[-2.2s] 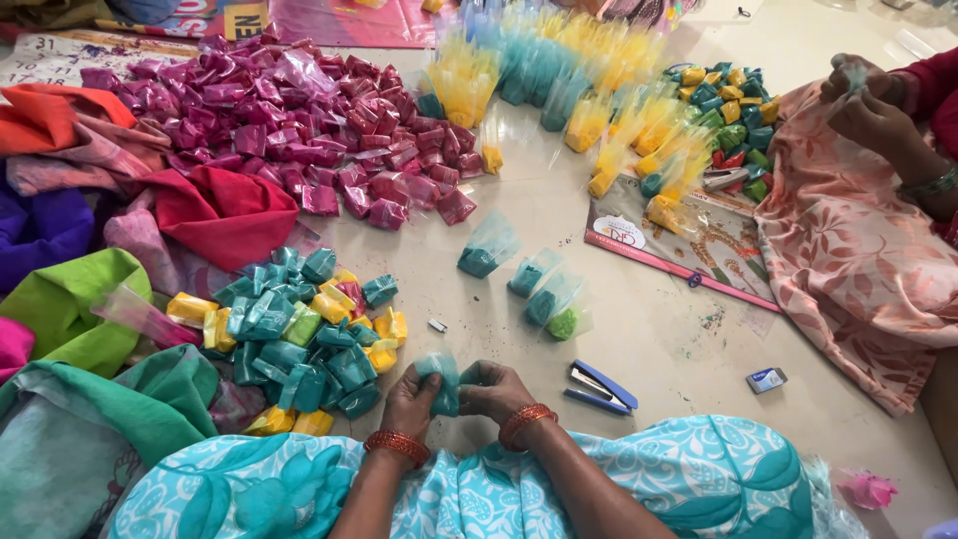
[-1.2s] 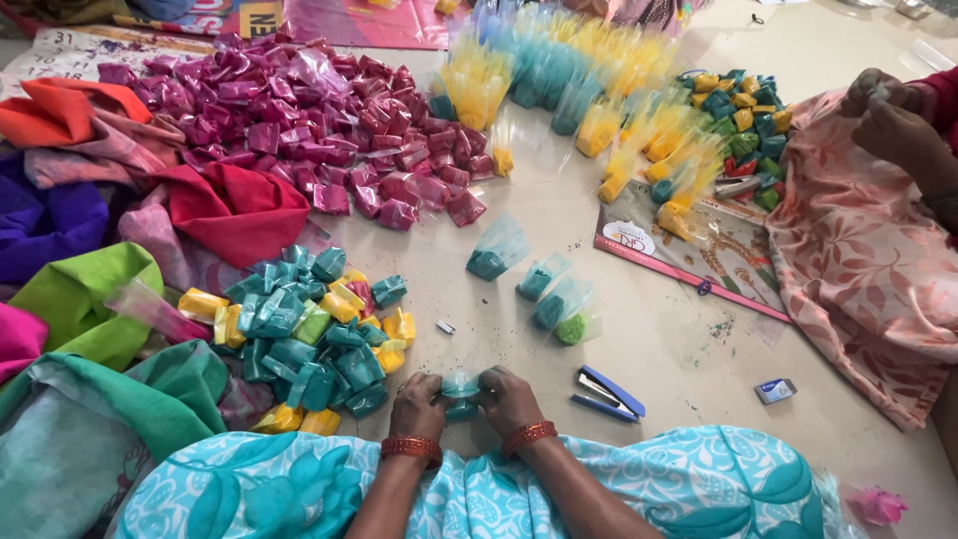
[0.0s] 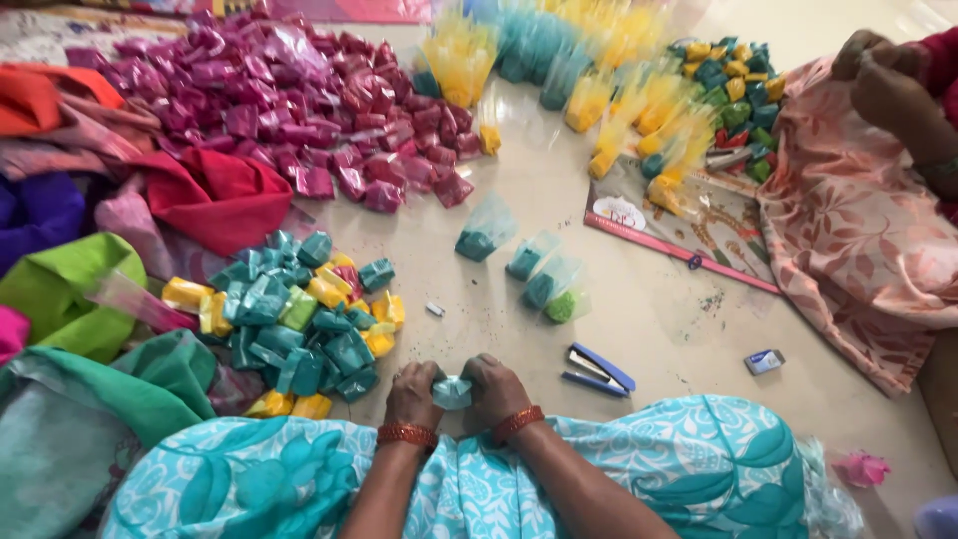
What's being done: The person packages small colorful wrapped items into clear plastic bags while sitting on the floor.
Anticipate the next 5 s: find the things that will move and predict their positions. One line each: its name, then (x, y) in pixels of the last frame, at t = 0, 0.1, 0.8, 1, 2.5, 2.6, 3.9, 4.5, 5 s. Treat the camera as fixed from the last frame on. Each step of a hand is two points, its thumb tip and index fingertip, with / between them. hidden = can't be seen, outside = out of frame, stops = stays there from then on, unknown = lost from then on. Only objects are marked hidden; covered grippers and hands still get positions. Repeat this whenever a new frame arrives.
left hand: (434, 389)/(437, 379) (432, 385)/(436, 376) (444, 366)/(445, 364) (441, 365)/(446, 362) (432, 372)/(441, 361) (432, 371)/(443, 362) (442, 373)/(445, 372) (446, 386)/(443, 370) (447, 393)/(447, 381)
right hand: (474, 383)/(468, 378) (474, 379)/(467, 373) (462, 365)/(462, 356) (462, 363)/(462, 354) (475, 363)/(469, 359) (476, 362)/(466, 358) (467, 375)/(466, 369) (464, 386)/(461, 374) (468, 392)/(463, 388)

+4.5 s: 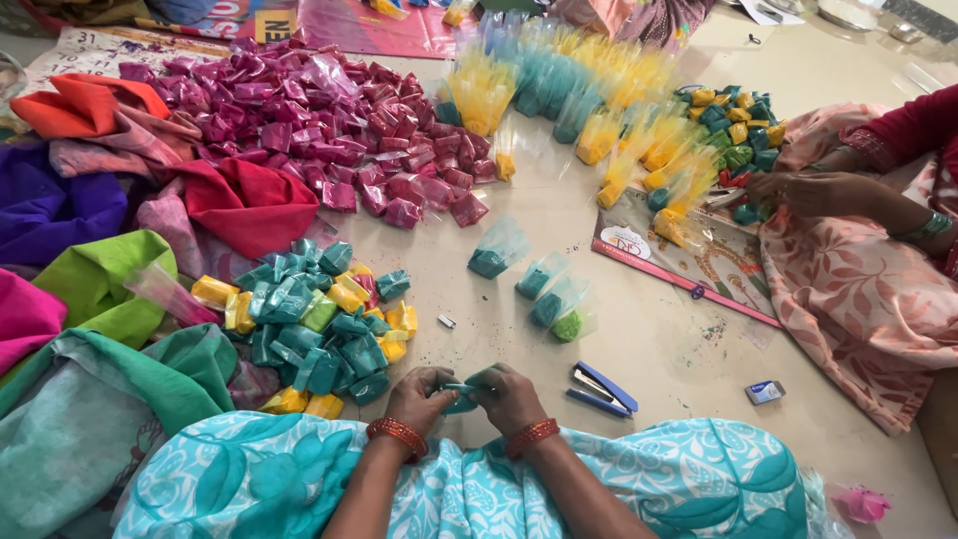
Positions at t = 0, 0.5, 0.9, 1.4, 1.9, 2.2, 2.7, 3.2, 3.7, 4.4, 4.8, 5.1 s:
teal packet in clear plastic bag: (460, 397) (460, 405) (462, 401) (465, 402) (464, 404) (465, 403) (462, 402) (463, 391) (330, 313) stops
blue stapler: (602, 389) (602, 389) (602, 389) (507, 374) (483, 383) (477, 379) (475, 381) (504, 375) (612, 368) stops
teal packet in clear plastic bag: (493, 256) (493, 256) (493, 256) (493, 256) (493, 256) (493, 256) (493, 256) (493, 256) (493, 256) (498, 249) (501, 234) (502, 323)
left hand: (455, 394)/(453, 379) (455, 402)/(456, 389) (452, 400)/(452, 392) (457, 400)/(457, 391) (458, 399)/(458, 390) (457, 395)/(456, 385) (453, 395)/(455, 385) (449, 393)/(451, 386) (420, 353)/(400, 318) (480, 448)/(483, 448) (479, 403)/(471, 406) (470, 389)/(461, 396)
right hand: (473, 395)/(471, 383) (476, 401)/(471, 397) (543, 394)/(541, 394) (501, 391)/(517, 374) (483, 412)/(476, 365) (478, 406)/(474, 375) (471, 411)/(479, 386) (493, 402)/(496, 362) (533, 353)/(538, 351) (516, 244)/(530, 234) (525, 217)/(525, 213) (518, 338)/(515, 322)

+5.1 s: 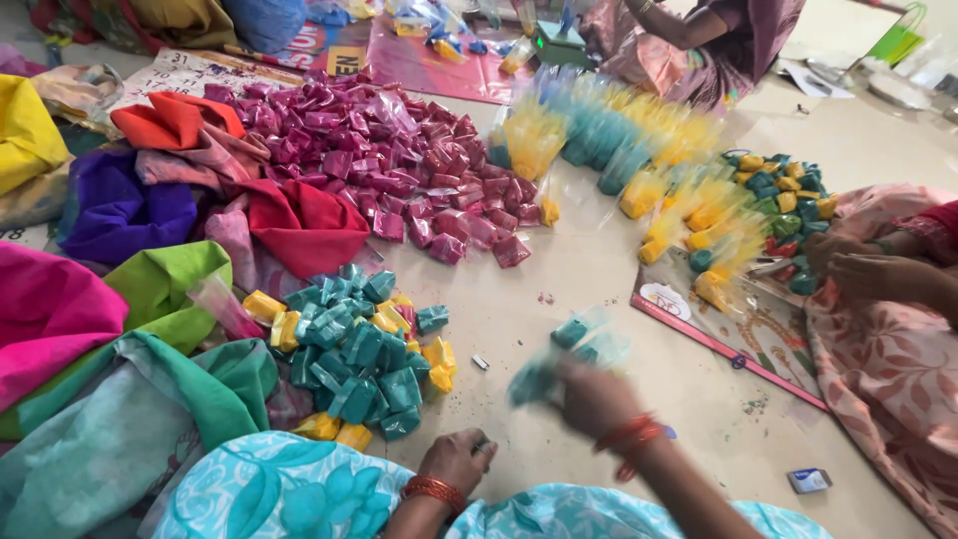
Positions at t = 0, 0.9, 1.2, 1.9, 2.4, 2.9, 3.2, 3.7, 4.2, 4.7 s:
teal packet in clear plastic bag: (536, 380) (493, 442) (494, 453) (558, 401) (558, 372) (535, 435) (499, 451) (502, 439) (532, 442) (496, 460)
left hand: (495, 445)/(485, 451) (442, 414)/(478, 415) (459, 420)/(482, 412) (417, 409)/(434, 405) (430, 410)/(446, 411) (442, 415)/(462, 422) (457, 418)/(506, 434) (471, 420)/(482, 413) (441, 416)/(457, 420) (454, 413)/(505, 433)
right hand: (552, 399)/(550, 379) (545, 452)/(531, 451) (526, 487)/(515, 473) (586, 411)/(569, 402) (592, 378)/(572, 368) (549, 430)/(543, 432) (549, 462)/(549, 450) (541, 425)/(546, 426) (539, 438)/(545, 428) (534, 470)/(538, 458)

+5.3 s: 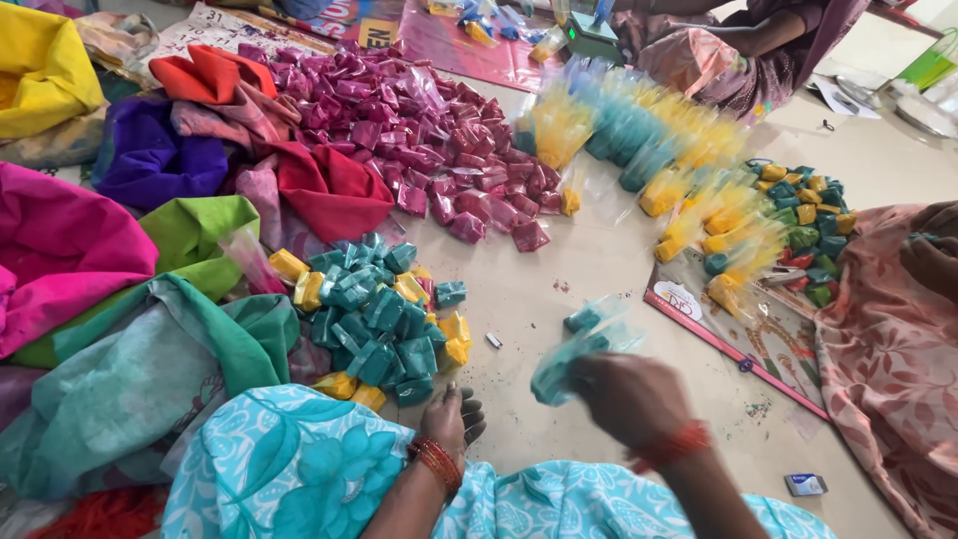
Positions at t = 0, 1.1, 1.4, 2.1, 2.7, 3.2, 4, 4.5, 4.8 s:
teal packet in clear plastic bag: (558, 376) (521, 404) (523, 403) (560, 435) (575, 432) (575, 420) (579, 415) (564, 409) (546, 392)
left hand: (448, 383)/(467, 392) (508, 400)/(518, 382) (507, 389)/(518, 381) (545, 412)/(555, 407) (567, 421)/(556, 415) (555, 417)/(550, 418) (571, 405)/(570, 397) (560, 401)/(564, 394) (537, 382)/(542, 378)
right hand: (575, 383)/(572, 379) (551, 386)/(551, 381) (554, 393)/(545, 356) (573, 405)/(576, 393) (567, 383)/(584, 371) (576, 378)/(582, 348) (590, 369)/(600, 342) (611, 352)/(614, 329) (569, 408)/(582, 386)

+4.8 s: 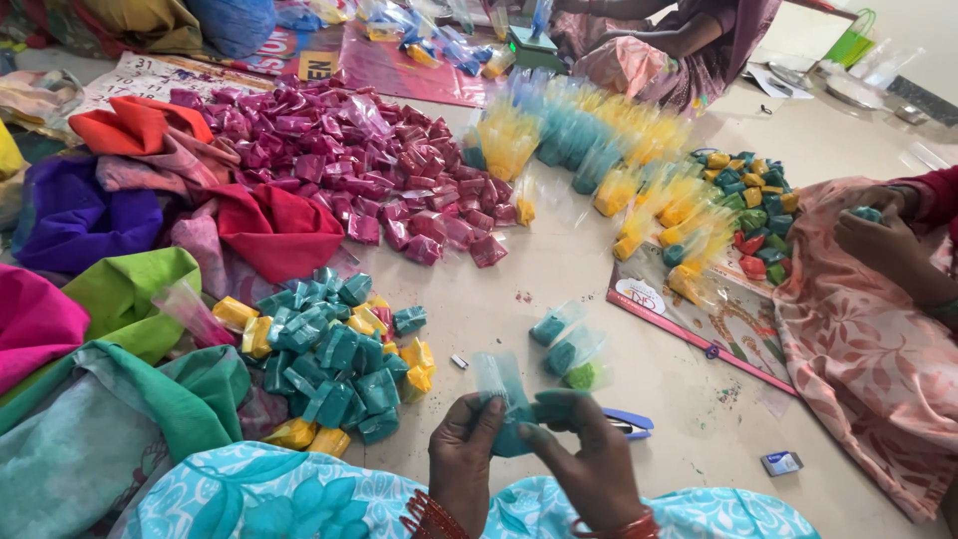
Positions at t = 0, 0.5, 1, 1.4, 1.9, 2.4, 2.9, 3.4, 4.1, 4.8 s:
teal packet in clear plastic bag: (507, 415) (504, 426) (489, 423) (483, 421) (514, 417) (527, 410) (520, 414) (490, 415) (476, 420) (482, 417)
left hand: (497, 405)/(502, 400) (509, 412)/(512, 401) (492, 410)/(492, 399) (482, 409)/(484, 401) (487, 408)/(481, 401) (514, 440)/(501, 413) (497, 431)/(488, 426) (484, 416)/(489, 414) (453, 401)/(467, 398) (476, 413)/(464, 405)
right hand: (531, 428)/(543, 403) (550, 409)/(554, 388) (509, 433)/(521, 408) (493, 450)/(503, 422) (529, 415)/(528, 406) (546, 405)/(549, 404) (535, 413)/(541, 405) (525, 415)/(524, 402) (483, 464)/(492, 429) (502, 412)/(507, 400)

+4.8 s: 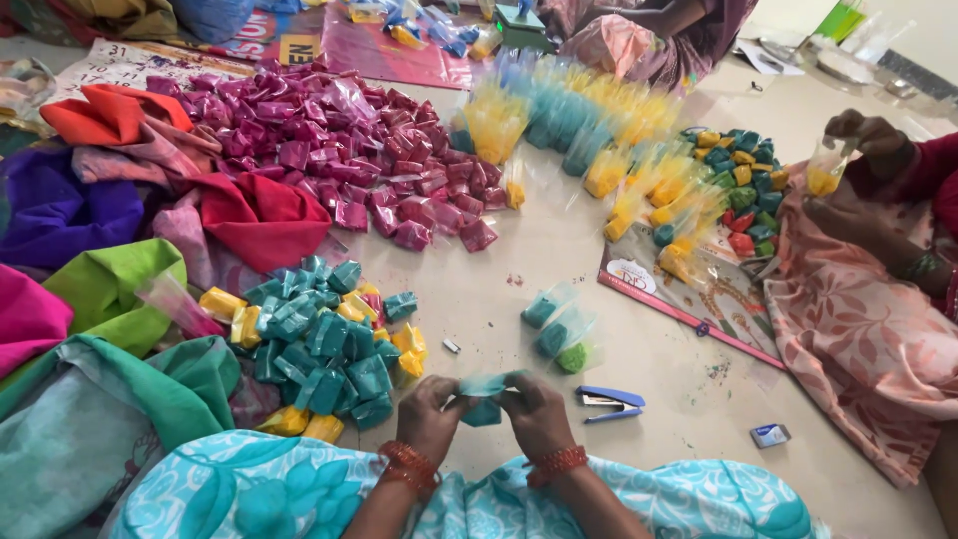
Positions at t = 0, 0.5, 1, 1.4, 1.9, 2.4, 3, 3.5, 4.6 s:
teal packet in clear plastic bag: (481, 401) (473, 404) (464, 391) (466, 390) (460, 396) (475, 405) (481, 411) (479, 416) (471, 415)
left hand: (474, 397)/(462, 390) (466, 404)/(455, 394) (465, 393)/(463, 385) (466, 390)/(466, 379) (461, 393)/(460, 383) (471, 410)/(461, 401) (471, 410)/(459, 402) (468, 418)/(460, 406) (461, 415)/(459, 406)
right hand: (500, 395)/(505, 384) (482, 406)/(489, 394) (492, 389)/(490, 382) (487, 394)/(484, 388) (480, 395)/(480, 392) (485, 408)/(491, 397) (486, 411)/(492, 401) (497, 414)/(490, 402) (478, 416)/(485, 404)

